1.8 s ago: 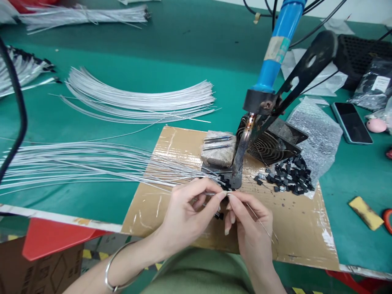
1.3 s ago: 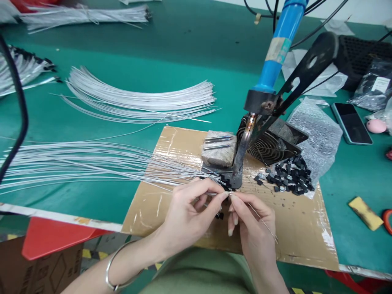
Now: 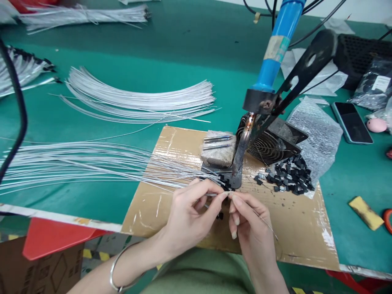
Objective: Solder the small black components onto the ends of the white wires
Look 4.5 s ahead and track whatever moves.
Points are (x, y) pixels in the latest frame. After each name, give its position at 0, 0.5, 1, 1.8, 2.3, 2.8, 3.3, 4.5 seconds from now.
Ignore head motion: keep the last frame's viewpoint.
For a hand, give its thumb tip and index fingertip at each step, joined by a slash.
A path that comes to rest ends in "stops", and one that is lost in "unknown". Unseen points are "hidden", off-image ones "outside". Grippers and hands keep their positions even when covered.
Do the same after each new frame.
small bunch of white wires: (147, 180) (146, 181) (147, 181) (148, 178) (147, 178) (149, 178) (150, 179) (151, 171)
small black component: hidden hidden hidden (266, 202) (263, 203) (236, 197) (232, 199) (233, 181)
thin silver solder wire: (262, 219) (285, 230) (304, 238) (302, 242) (301, 244) (275, 219) (270, 220) (261, 223)
left hand: (220, 192)/(223, 201) (221, 189)/(222, 198) (221, 190)/(226, 196) (220, 188)/(221, 194) (222, 191)/(221, 198) (227, 196)/(225, 204) (229, 196)/(226, 205) (227, 178)/(226, 185)
right hand: (234, 196)/(229, 199) (243, 196)/(240, 190) (279, 187)/(279, 190) (280, 193)/(277, 194) (264, 202)/(265, 203) (237, 192)/(238, 197) (234, 192)/(233, 197) (242, 193)/(244, 206)

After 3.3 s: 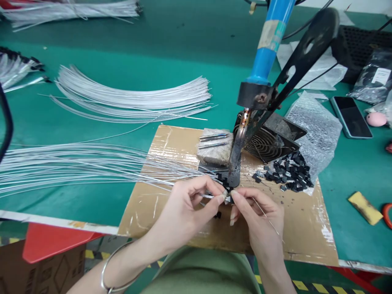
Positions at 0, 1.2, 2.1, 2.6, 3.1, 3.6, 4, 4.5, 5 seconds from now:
small bunch of white wires: (143, 180) (143, 172) (143, 172) (142, 172) stops
small black component: (229, 198) (230, 180) (231, 175) stops
thin silver solder wire: (268, 219) (259, 222) (262, 218) (261, 217) (259, 218) (258, 218) (257, 217) stops
left hand: (226, 196)/(223, 205) (224, 178)/(223, 184) (225, 172)/(223, 178) (223, 172)/(223, 179) (223, 172)/(223, 178) (222, 173)/(224, 179) stops
right hand: (232, 191)/(230, 196) (240, 193)/(242, 205) (242, 187)/(244, 200) (240, 188)/(242, 200) (240, 187)/(241, 200) (239, 187)/(240, 199) (239, 186)/(239, 198) (239, 187)/(239, 197) (236, 188)/(237, 195)

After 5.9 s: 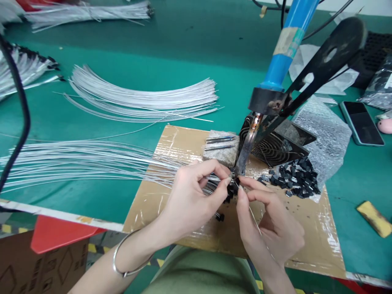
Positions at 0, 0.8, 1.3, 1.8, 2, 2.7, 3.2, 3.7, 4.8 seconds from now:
thin silver solder wire: (255, 222) (254, 223) (254, 223) (254, 221) (254, 220) (254, 220) (254, 219) (261, 218) (305, 205)
left hand: (226, 179)/(230, 187) (224, 180)/(229, 189) (225, 179)/(229, 188) (225, 179)/(229, 187) (225, 179)/(229, 188) (225, 180)/(229, 187) (225, 179)/(229, 187) (226, 180)/(227, 188) (165, 118)/(164, 121)
right hand: (240, 192)/(240, 198) (240, 191)/(240, 196) (240, 190)/(240, 195) (240, 188)/(240, 193) (239, 189)/(239, 193) (238, 189)/(238, 193) (239, 188)/(238, 191) (248, 188)/(250, 193) (321, 201)/(296, 197)

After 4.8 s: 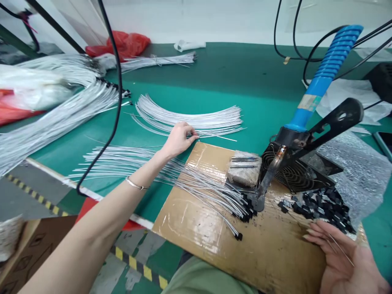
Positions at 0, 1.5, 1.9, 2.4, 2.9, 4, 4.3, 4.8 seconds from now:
thin silver solder wire: (336, 243) (323, 246) (322, 244) (320, 242) (321, 243) (285, 261) stops
small bunch of white wires: (175, 136) (171, 138) (170, 139) (174, 140) (175, 140) (178, 179) (178, 181) (181, 185)
left hand: (196, 136)/(195, 138) (218, 127)/(216, 130) (219, 130)/(218, 134) (224, 137)/(224, 141) (224, 138)/(227, 144) (241, 221)/(232, 231) (249, 228)/(241, 240) (251, 216)/(244, 225)
right hand: (356, 241)/(324, 232) (321, 227)/(305, 228) (320, 229)/(305, 229) (326, 233)/(308, 231) (324, 232)/(309, 231) (251, 226)/(251, 243) (254, 229)/(252, 246) (280, 222)/(256, 220)

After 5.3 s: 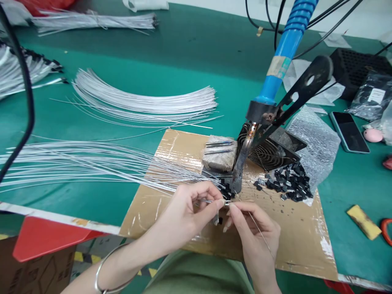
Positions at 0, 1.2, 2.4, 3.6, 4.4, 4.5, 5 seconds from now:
thin silver solder wire: (260, 232) (262, 225) (262, 228) (260, 228) (262, 222) (262, 222) (260, 227)

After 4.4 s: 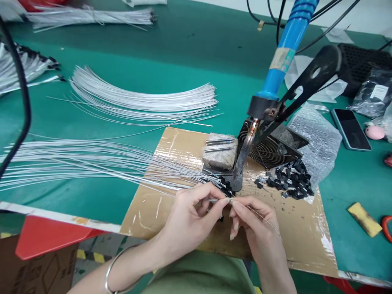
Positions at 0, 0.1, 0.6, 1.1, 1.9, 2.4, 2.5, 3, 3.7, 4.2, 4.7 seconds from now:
thin silver solder wire: (263, 220) (263, 219) (261, 225) (296, 238) (278, 226) (270, 227) (270, 227) (269, 235) (264, 227) (265, 222) (266, 222)
small bunch of white wires: (147, 181) (147, 181) (147, 185) (147, 187) (148, 189) (151, 186) (151, 186) (151, 182) (152, 173) stops
small black component: hidden hidden hidden (257, 182) (241, 198) (231, 199) (231, 199) (233, 195) (235, 183) stops
left hand: (223, 198)/(225, 209) (224, 197)/(225, 209) (225, 195)/(225, 205) (225, 196)/(227, 202) (225, 196)/(226, 203) (229, 197)/(228, 206) (229, 197)/(228, 207) (228, 193)/(227, 200) (229, 180)/(227, 186) stops
right hand: (233, 201)/(229, 207) (233, 201)/(229, 206) (234, 200)/(227, 202) (260, 184)/(261, 186) (243, 195)/(242, 196) (236, 194)/(232, 198) (236, 194)/(232, 197) (260, 199)/(248, 187) (245, 196)/(246, 208) (245, 193)/(247, 207) (245, 193)/(247, 206)

